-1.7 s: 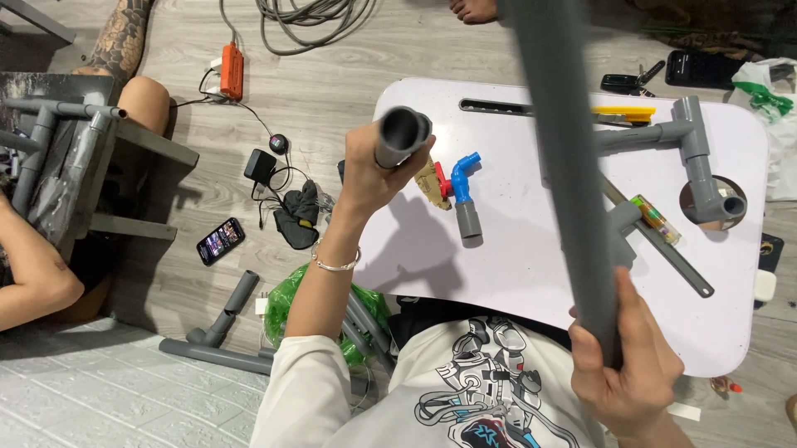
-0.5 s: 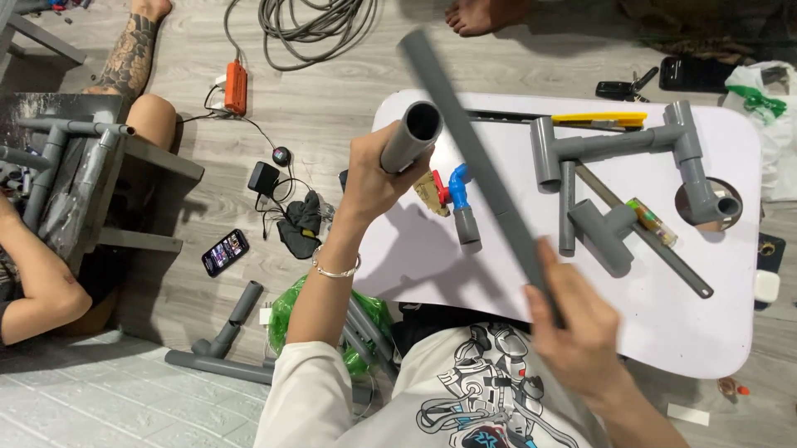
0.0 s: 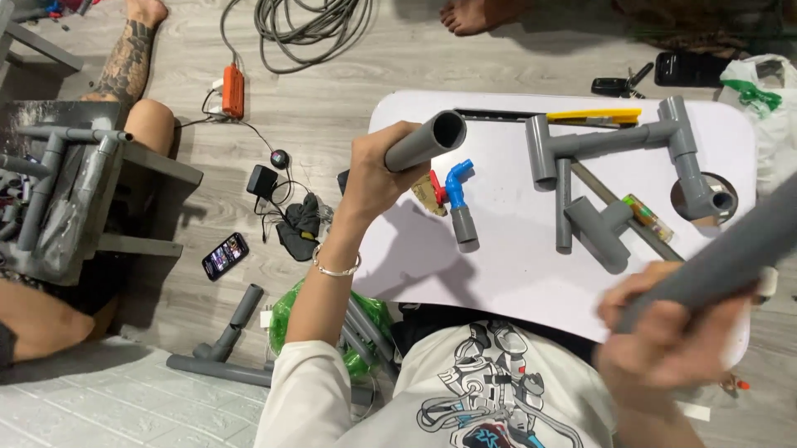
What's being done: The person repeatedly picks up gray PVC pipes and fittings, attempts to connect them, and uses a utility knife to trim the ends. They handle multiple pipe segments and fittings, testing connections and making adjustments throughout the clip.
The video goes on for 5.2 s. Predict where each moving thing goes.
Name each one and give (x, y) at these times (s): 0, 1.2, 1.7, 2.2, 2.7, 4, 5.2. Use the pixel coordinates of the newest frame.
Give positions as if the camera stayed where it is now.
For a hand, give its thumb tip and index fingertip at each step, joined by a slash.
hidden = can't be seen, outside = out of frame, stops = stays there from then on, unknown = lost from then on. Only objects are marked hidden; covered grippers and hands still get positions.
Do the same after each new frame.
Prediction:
long gray PVC pipe: (729, 259) (705, 165) (546, 163) (487, 217) (476, 191) stops
long gray PVC pipe: (417, 146) (425, 134) (383, 154) (345, 204) (411, 177) (485, 207) (510, 216)
short gray PVC pipe: hidden hidden (409, 191) (378, 217) (425, 173) (471, 211) (471, 211)
gray PVC coupling: hidden hidden hidden hidden hidden (355, 159) (446, 207)
left hand: (431, 170)/(433, 142) (452, 162)/(446, 150) (417, 185)/(421, 166) (364, 197)/(390, 206) (402, 201)/(426, 189) (331, 154)/(357, 159) (430, 222)/(422, 204)
right hand: (628, 296)/(661, 270) (647, 284)/(697, 221) (600, 254)/(609, 210) (530, 279)/(547, 243) (433, 269)/(436, 227) (507, 271)/(530, 221) (518, 285)/(533, 247)

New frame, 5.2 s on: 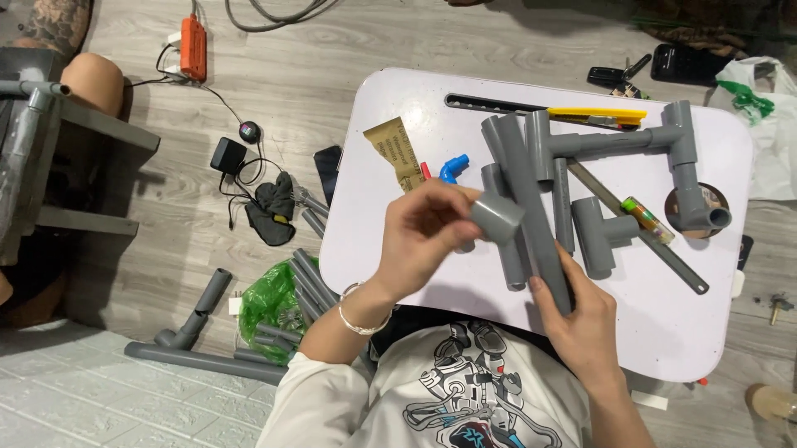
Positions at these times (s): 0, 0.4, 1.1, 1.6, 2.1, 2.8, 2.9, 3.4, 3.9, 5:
long gray PVC pipe: (533, 214) (649, 244) (569, 298) (546, 292) (541, 348) (564, 367) (560, 357) (537, 308) (540, 348) (520, 275)
gray PVC coupling: (496, 218) (480, 239) (469, 263) (472, 258) (531, 351) (564, 354) (559, 343) (529, 300) (528, 354) (444, 249)
left hand: (476, 233)/(466, 212) (500, 266)/(493, 213) (485, 296)/(477, 247) (514, 282)/(510, 256) (577, 400)/(549, 387) (599, 399)/(571, 381) (595, 378)/(570, 367) (579, 296)/(555, 314) (529, 421)/(500, 376) (484, 231)/(471, 262)
right hand: (538, 287)/(555, 248) (564, 308)/(562, 271) (631, 331)/(625, 283) (583, 311)/(590, 283) (564, 381)/(559, 359) (587, 417)/(582, 403) (586, 416)/(580, 403) (571, 390)/(565, 382) (570, 374)/(566, 371) (530, 292)/(536, 271)

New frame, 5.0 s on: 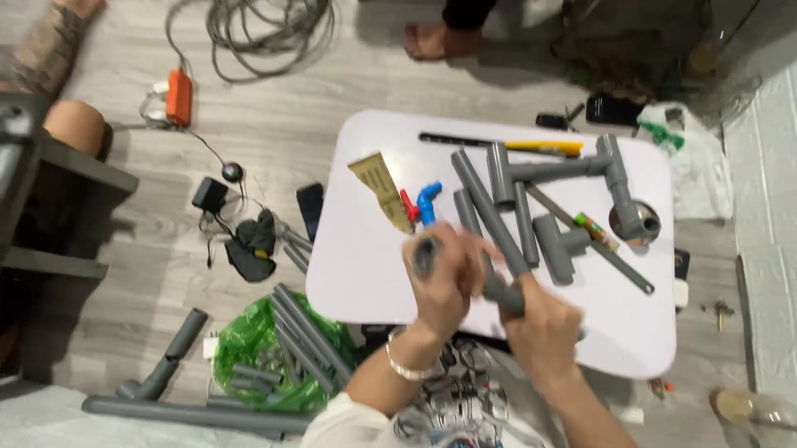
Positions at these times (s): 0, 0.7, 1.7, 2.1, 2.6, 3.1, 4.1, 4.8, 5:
long gray PVC pipe: (496, 289) (459, 384) (514, 275) (504, 303) (503, 299) (499, 275) (484, 288) (503, 278) (501, 287)
gray PVC coupling: (430, 256) (458, 381) (459, 224) (500, 296) (491, 291) (420, 237) (409, 246) (411, 262) (426, 259)
left hand: (462, 238)/(452, 268) (458, 412)/(464, 404) (511, 247)/(479, 264) (523, 343)/(490, 332) (540, 281)/(523, 311) (461, 245)/(452, 267) (449, 249)/(428, 269) (457, 245)/(451, 278) (473, 255)/(458, 280)
right hand: (506, 313)/(511, 292) (491, 389)/(476, 387) (496, 301)/(501, 307) (496, 335)/(483, 314) (523, 295)/(532, 320) (498, 309)/(508, 287) (487, 310)/(483, 297) (504, 274)/(506, 279) (489, 281)/(506, 291)

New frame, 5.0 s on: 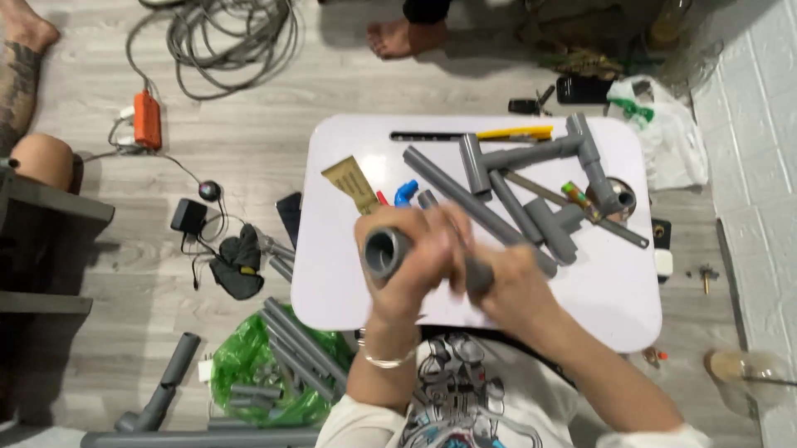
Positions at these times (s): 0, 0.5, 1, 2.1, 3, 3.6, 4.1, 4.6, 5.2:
long gray PVC pipe: (471, 271) (473, 346) (468, 313) (484, 356) (477, 317) (453, 310) (421, 296) (424, 340) (447, 309)
gray PVC coupling: (386, 251) (409, 303) (443, 305) (449, 316) (432, 275) hidden hidden hidden (390, 260)
left hand: (431, 241)/(422, 268) (467, 347)/(422, 336) (489, 307)/(461, 321) (481, 336)/(492, 338) (469, 282)/(478, 268) (414, 264)/(418, 255) (368, 235)/(379, 226) (367, 338)/(340, 326) (414, 288)/(412, 275)
right hand: (463, 269)/(481, 276) (496, 390)/(489, 386) (484, 316)/(481, 313) (486, 403)/(491, 400) (466, 339)/(463, 331) (445, 316)/(457, 316) (422, 328)/(420, 314) (429, 387)/(432, 378) (435, 351)/(456, 353)

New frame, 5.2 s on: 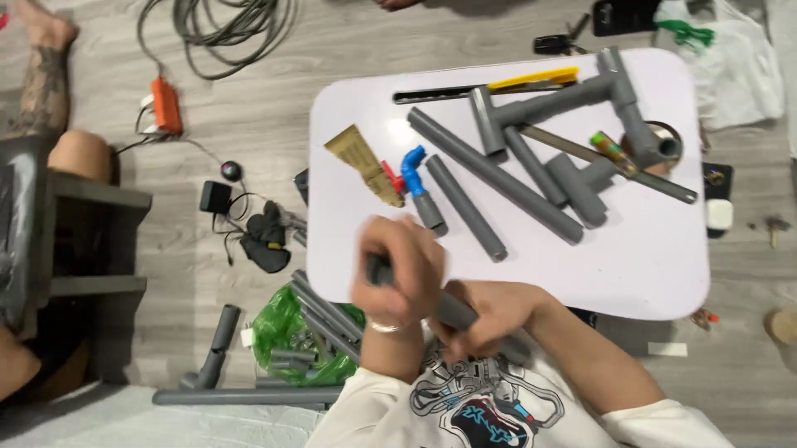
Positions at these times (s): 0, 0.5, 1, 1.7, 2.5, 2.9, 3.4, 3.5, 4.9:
long gray PVC pipe: (451, 311) (464, 265) (473, 291) (470, 215) (483, 249) (486, 270) (492, 276) (490, 272) (443, 338)
gray PVC coupling: (379, 270) (394, 243) (394, 254) (402, 165) (428, 209) (445, 254) (452, 237) (453, 230) (394, 253)
left hand: (407, 299)/(404, 284) (421, 211)/(418, 190) (439, 266)/(440, 242) (427, 143)/(441, 123) (465, 199)/(477, 180) (502, 289)/(511, 237) (504, 240)/(502, 188) (499, 222)/(492, 175) (396, 279)/(441, 249)
right hand: (444, 349)/(468, 349) (479, 266)/(476, 256) (491, 310)/(479, 297) (484, 235)/(492, 237) (484, 262)/(482, 232) (480, 295)/(483, 279) (479, 301)/(468, 249) (481, 293)/(473, 251) (491, 386)/(454, 351)

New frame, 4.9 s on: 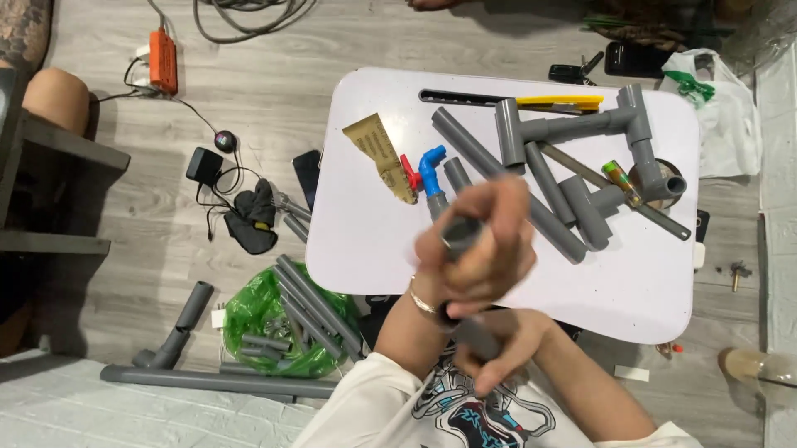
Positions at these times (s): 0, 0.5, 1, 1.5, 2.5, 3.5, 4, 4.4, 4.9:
long gray PVC pipe: (471, 330) (558, 311) (537, 307) (568, 293) (604, 294) (581, 297) (581, 292) (569, 286) (560, 272)
gray PVC coupling: (461, 235) (461, 249) (466, 254) (482, 247) (476, 250) (479, 252) (459, 249) (445, 248) (430, 246)
left hand: (454, 262)/(519, 237) (407, 259)/(481, 189) (425, 270)/(483, 187) (463, 244)/(511, 193) (421, 236)/(527, 206) (506, 272)/(529, 239) (515, 248)/(517, 253) (507, 248)/(512, 243) (393, 228)/(471, 232)
right hand: (495, 385)/(465, 345) (536, 347)/(531, 335) (512, 333)/(518, 329) (558, 311)/(541, 284) (622, 311)/(615, 252) (614, 284)/(554, 267) (618, 269)/(543, 263) (584, 290)/(535, 254) (559, 287)/(559, 241)

